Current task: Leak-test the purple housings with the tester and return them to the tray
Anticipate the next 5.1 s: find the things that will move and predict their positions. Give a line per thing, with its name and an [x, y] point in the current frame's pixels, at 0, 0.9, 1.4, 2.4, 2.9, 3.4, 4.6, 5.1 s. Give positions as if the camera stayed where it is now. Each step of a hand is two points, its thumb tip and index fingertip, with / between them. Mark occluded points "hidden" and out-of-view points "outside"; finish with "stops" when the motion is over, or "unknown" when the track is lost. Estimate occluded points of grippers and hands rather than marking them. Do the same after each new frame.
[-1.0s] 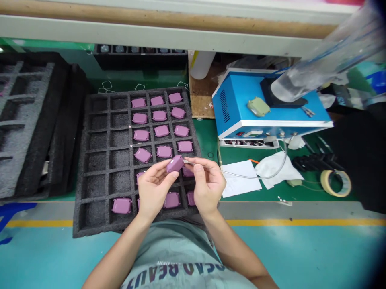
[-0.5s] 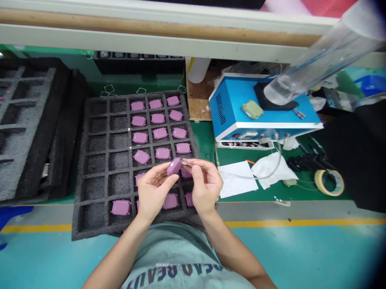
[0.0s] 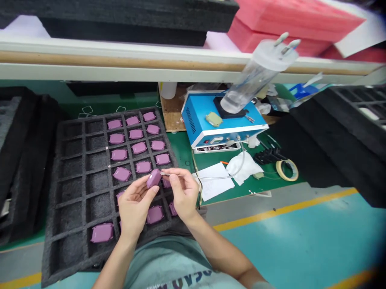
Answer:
purple watch housing: [154, 178] [151, 176] [151, 176] [153, 176] [109, 201] [101, 211] stops
metal test nozzle on clear hose: [165, 173] [166, 171] [166, 171] [167, 171] [166, 185] [158, 192] [163, 179] [163, 179]
left hand: [158, 186]/[151, 175] [158, 184]/[149, 173] [158, 184]/[150, 173] [158, 184]/[150, 173] [103, 211]/[104, 196] outside [152, 185]/[143, 182] [152, 185]/[144, 182]
right hand: [172, 176]/[169, 174] [172, 172]/[168, 171] [173, 172]/[167, 170] [173, 172]/[168, 170] [174, 184]/[174, 182] [167, 189]/[169, 186] [171, 180]/[167, 178] [171, 179]/[168, 178]

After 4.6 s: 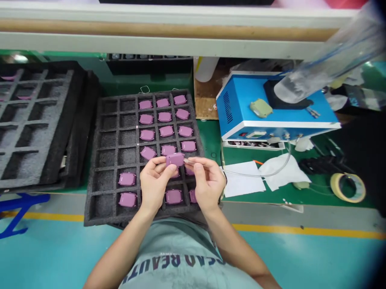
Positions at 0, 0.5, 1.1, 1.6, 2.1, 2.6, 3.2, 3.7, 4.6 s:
purple watch housing: [176, 160] [176, 160] [176, 160] [177, 160] [176, 160] [176, 158] [175, 158] [176, 158] [151, 185]
metal test nozzle on clear hose: [189, 161] [189, 163] [190, 162] [190, 162] [188, 161] [186, 159] [185, 159] [186, 159] [188, 150]
left hand: [177, 165]/[167, 161] [177, 165]/[168, 161] [177, 166]/[169, 161] [179, 168]/[170, 161] [179, 169]/[169, 162] [179, 166]/[168, 159] [179, 167]/[167, 161] [179, 167]/[168, 161] [153, 192]/[148, 184]
right hand: [197, 164]/[193, 161] [197, 163]/[193, 161] [197, 164]/[194, 162] [198, 164]/[195, 161] [197, 162]/[193, 160] [197, 159]/[193, 157] [197, 159]/[192, 158] [197, 159]/[192, 157] [161, 189]/[157, 188]

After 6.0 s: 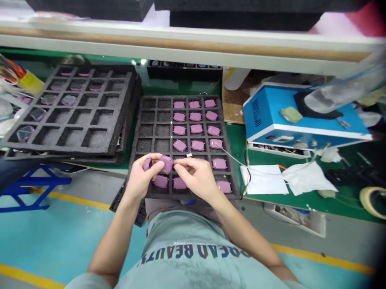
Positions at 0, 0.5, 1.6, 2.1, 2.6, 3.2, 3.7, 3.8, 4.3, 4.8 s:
purple watch housing: [166, 164] [170, 166] [164, 162] [178, 165] [184, 168] [190, 167] [196, 161] [198, 158] [209, 152] [211, 152]
purple watch housing: [147, 165] [150, 168] hidden hidden [160, 160] stops
metal test nozzle on clear hose: [216, 144] [216, 144] [216, 144] [216, 144] [216, 144] [216, 144] [218, 148] [216, 148] [211, 157] [212, 158]
left hand: [164, 161]/[162, 157] [170, 166]/[167, 162] [161, 152]/[166, 154] [181, 162]/[181, 160] [189, 164]/[187, 163] [201, 169]/[193, 164] [209, 161]/[198, 158] [212, 161]/[201, 152] [214, 158]/[208, 146] [214, 159]/[210, 146]
right hand: [179, 167]/[173, 167] [179, 170]/[173, 172] [193, 170]/[188, 171] [192, 171]/[187, 172] [190, 173]/[192, 172] [275, 181]/[272, 181] [242, 152]/[237, 149] [232, 151]/[228, 148] [229, 154]/[226, 153] [229, 154]/[226, 153]

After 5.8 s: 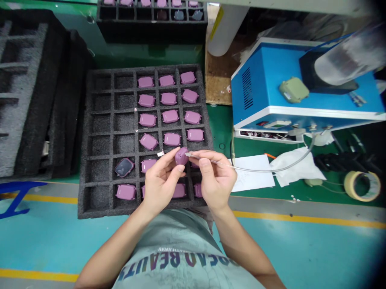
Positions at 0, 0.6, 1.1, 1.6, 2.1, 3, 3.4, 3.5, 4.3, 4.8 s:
purple watch housing: [182, 157] [180, 153] [180, 153] [180, 154] [182, 159] [181, 161] [180, 159] [180, 159] [165, 160] [158, 158]
metal test nozzle on clear hose: [191, 154] [191, 151] [192, 151] [191, 152] [192, 157] [190, 157] [190, 156] [190, 155] [196, 160] [197, 156]
left hand: [184, 166]/[181, 148] [184, 163]/[179, 145] [184, 163]/[178, 144] [184, 163]/[178, 145] [181, 166]/[180, 149] [180, 164]/[178, 152] [180, 161]/[176, 151] [180, 161]/[176, 151] [179, 167]/[167, 145] [164, 165]/[170, 151]
right hand: [203, 160]/[199, 158] [201, 156]/[196, 154] [203, 155]/[196, 153] [202, 154]/[196, 153] [199, 159]/[196, 158] [195, 159]/[191, 159] [196, 157]/[191, 156] [196, 157]/[191, 156] [207, 157]/[203, 154] [207, 157]/[202, 155]

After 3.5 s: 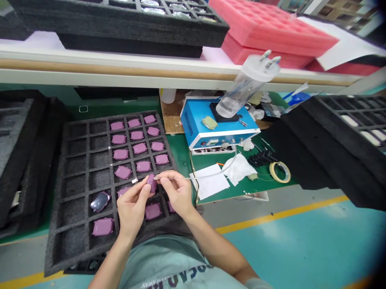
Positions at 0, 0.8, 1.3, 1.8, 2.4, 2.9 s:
purple watch housing: [151, 183] [140, 187] [133, 185] [128, 191] [139, 181] [144, 182]
metal test nozzle on clear hose: [157, 178] [163, 181] [164, 178] [164, 178] [169, 160] [169, 160]
left hand: [151, 184]/[149, 177] [151, 189]/[142, 174] [137, 189]/[142, 178] [122, 187]/[144, 179] [134, 182]/[146, 172] [147, 187]/[145, 172]
right hand: [162, 178]/[159, 178] [170, 177]/[168, 176] [170, 177]/[168, 177] [170, 177]/[169, 174] [241, 170]/[238, 167] [225, 160]/[221, 161]

